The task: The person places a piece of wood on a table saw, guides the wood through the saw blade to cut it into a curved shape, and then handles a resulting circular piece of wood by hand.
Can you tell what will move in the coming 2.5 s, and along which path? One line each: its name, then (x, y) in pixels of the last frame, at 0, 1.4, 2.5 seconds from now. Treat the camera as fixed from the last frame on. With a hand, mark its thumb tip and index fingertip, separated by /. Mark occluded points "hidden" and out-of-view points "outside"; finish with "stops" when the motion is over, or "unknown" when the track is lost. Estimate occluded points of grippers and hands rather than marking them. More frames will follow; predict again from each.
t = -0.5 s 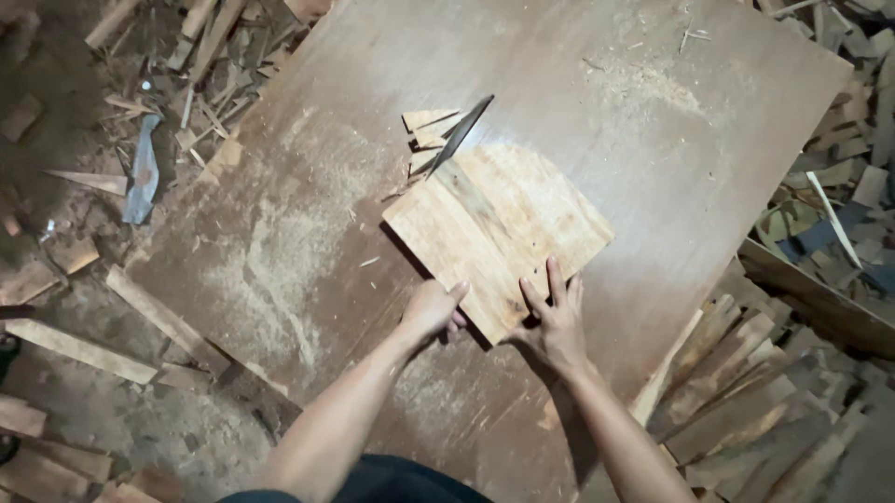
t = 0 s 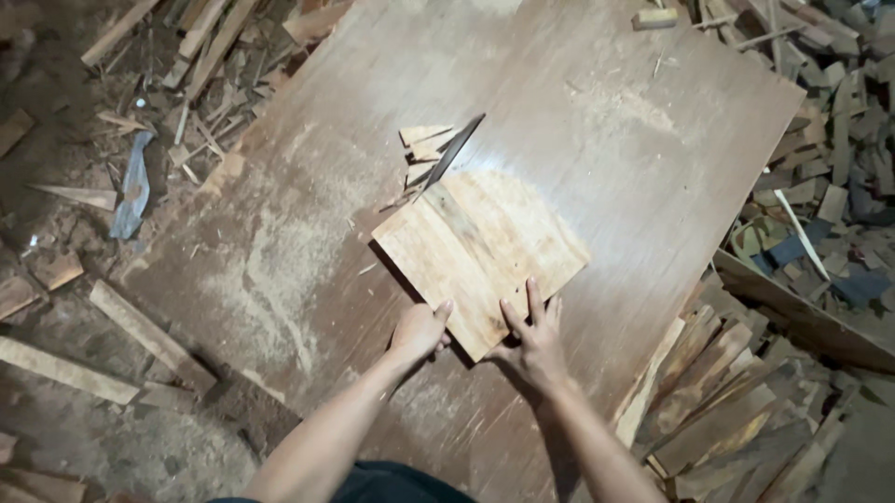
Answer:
light wooden board with a curved edge: (480, 257) (496, 223) (485, 263)
left hand: (449, 298)/(444, 330) (475, 275)/(452, 298) (440, 364)/(449, 315)
right hand: (484, 356)/(500, 300) (487, 317)/(506, 269) (526, 325)/(548, 286)

